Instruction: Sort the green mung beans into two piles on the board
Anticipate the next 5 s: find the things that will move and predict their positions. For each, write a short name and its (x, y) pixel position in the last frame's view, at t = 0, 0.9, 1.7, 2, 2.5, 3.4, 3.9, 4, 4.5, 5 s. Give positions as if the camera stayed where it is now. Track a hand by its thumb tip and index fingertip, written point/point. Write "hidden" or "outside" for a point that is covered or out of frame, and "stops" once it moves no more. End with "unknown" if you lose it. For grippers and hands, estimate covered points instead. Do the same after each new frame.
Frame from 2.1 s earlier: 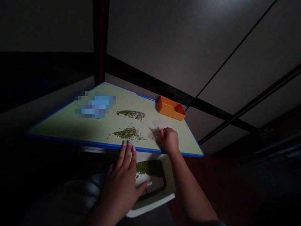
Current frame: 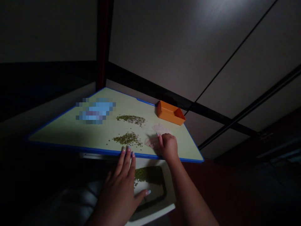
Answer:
clear pink plastic protractor: (152, 141) (148, 143) (147, 142) (148, 142) (145, 145) (148, 141) (146, 140) (146, 140) (145, 142) (144, 145)
left hand: (143, 186)/(135, 156) (143, 187)/(135, 156) (144, 187)/(133, 155) (143, 187)/(130, 156) (142, 187)/(129, 154) (140, 187)/(129, 155) (140, 187)/(129, 155) (140, 186)/(129, 154) (141, 188)/(129, 155) (140, 185)/(124, 153)
right hand: (159, 135)/(159, 142) (154, 137)/(155, 145) (153, 136)/(155, 144) (155, 136)/(156, 144) (151, 138)/(154, 146) (154, 135)/(156, 144) (152, 133)/(154, 142) (151, 134)/(153, 142) (151, 136)/(153, 144) (149, 138)/(152, 147)

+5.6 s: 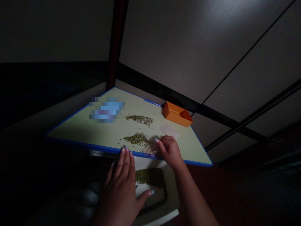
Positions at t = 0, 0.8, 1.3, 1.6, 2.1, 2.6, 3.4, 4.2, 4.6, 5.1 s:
clear pink plastic protractor: (152, 147) (156, 142) stops
right hand: (157, 140)/(162, 151) (162, 136)/(164, 147) (162, 135)/(164, 146) (161, 134)/(163, 146) (159, 134)/(161, 146) (159, 134)/(162, 147) (161, 135)/(166, 145) stops

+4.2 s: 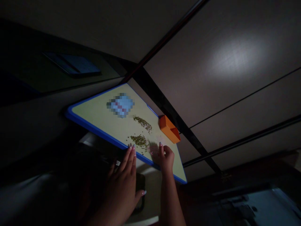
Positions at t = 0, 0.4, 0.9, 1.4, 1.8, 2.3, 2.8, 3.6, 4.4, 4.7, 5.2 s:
left hand: (137, 186)/(135, 155) (137, 186)/(135, 155) (138, 185)/(135, 154) (139, 184)/(135, 155) (138, 184)/(135, 155) (137, 184)/(136, 155) (139, 183)/(136, 155) (138, 184)/(136, 154) (138, 182)/(135, 154) (139, 182)/(135, 154) (142, 182)/(135, 153)
right hand: (161, 144)/(162, 155) (162, 144)/(162, 155) (161, 143)/(161, 155) (160, 145)/(161, 155) (160, 143)/(160, 154) (158, 145)/(159, 155) (159, 146)/(159, 155) (160, 142)/(160, 153) (158, 144)/(158, 154) (158, 144)/(157, 153) (155, 142)/(154, 151)

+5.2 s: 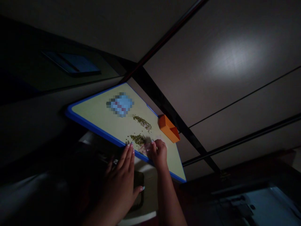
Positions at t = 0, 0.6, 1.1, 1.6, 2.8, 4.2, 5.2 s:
clear pink plastic protractor: (148, 147) (149, 149) (151, 147) (147, 147) (145, 136) (147, 134) (141, 132)
pile of sorted green mung beans: (139, 139) (139, 139) (139, 139) (139, 139) (137, 135) (139, 135) (135, 134)
left hand: (140, 180)/(134, 152) (138, 180)/(134, 152) (137, 181)/(134, 151) (138, 179)/(132, 150) (136, 178)/(134, 151) (131, 181)/(133, 152) (130, 183)/(132, 152)
right hand: (153, 141)/(153, 149) (156, 143)/(155, 151) (158, 142)/(155, 150) (153, 142)/(153, 151) (148, 133)/(148, 136) (145, 137)/(147, 134) (145, 136)/(143, 134)

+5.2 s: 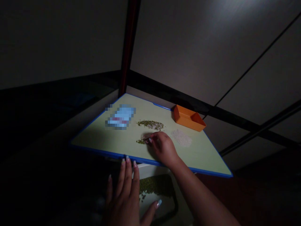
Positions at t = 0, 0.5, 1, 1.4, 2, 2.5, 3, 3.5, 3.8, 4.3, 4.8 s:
clear pink plastic protractor: (147, 138) (146, 137) (146, 139) (146, 139) (147, 138) (152, 146) (151, 146) (150, 143) (150, 141) (150, 146) (148, 143)
right hand: (152, 141)/(150, 139) (151, 140)/(149, 138) (150, 142)/(149, 139) (150, 141)/(148, 139) (153, 140)/(151, 140) (156, 146)/(153, 147) (155, 147)/(152, 146) (154, 145)/(152, 144) (155, 143)/(153, 145) (154, 145)/(152, 148) (152, 144)/(150, 147)

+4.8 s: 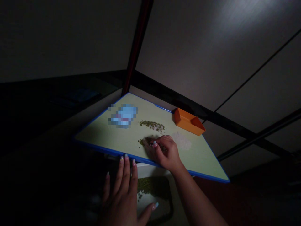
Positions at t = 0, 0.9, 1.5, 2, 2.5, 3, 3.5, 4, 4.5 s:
clear pink plastic protractor: (150, 144) (150, 142) (149, 140) (146, 135) (140, 134) (139, 139) (141, 144) (144, 149) (148, 152)
pile of sorted green mung beans: (146, 141) (145, 142) (143, 142) (142, 142) (142, 143) (141, 147) (141, 151) (142, 156) hidden
left hand: (147, 198)/(136, 164) (146, 199)/(135, 165) (146, 197)/(134, 163) (139, 190)/(127, 160) (131, 181)/(118, 156) stops
right hand: (154, 145)/(152, 147) (155, 144)/(153, 147) (153, 140)/(152, 142) (150, 137)/(148, 136) (146, 135)/(143, 129) (147, 139)/(141, 135) (149, 142)/(142, 139) (153, 146)/(143, 143) (153, 150)/(146, 147)

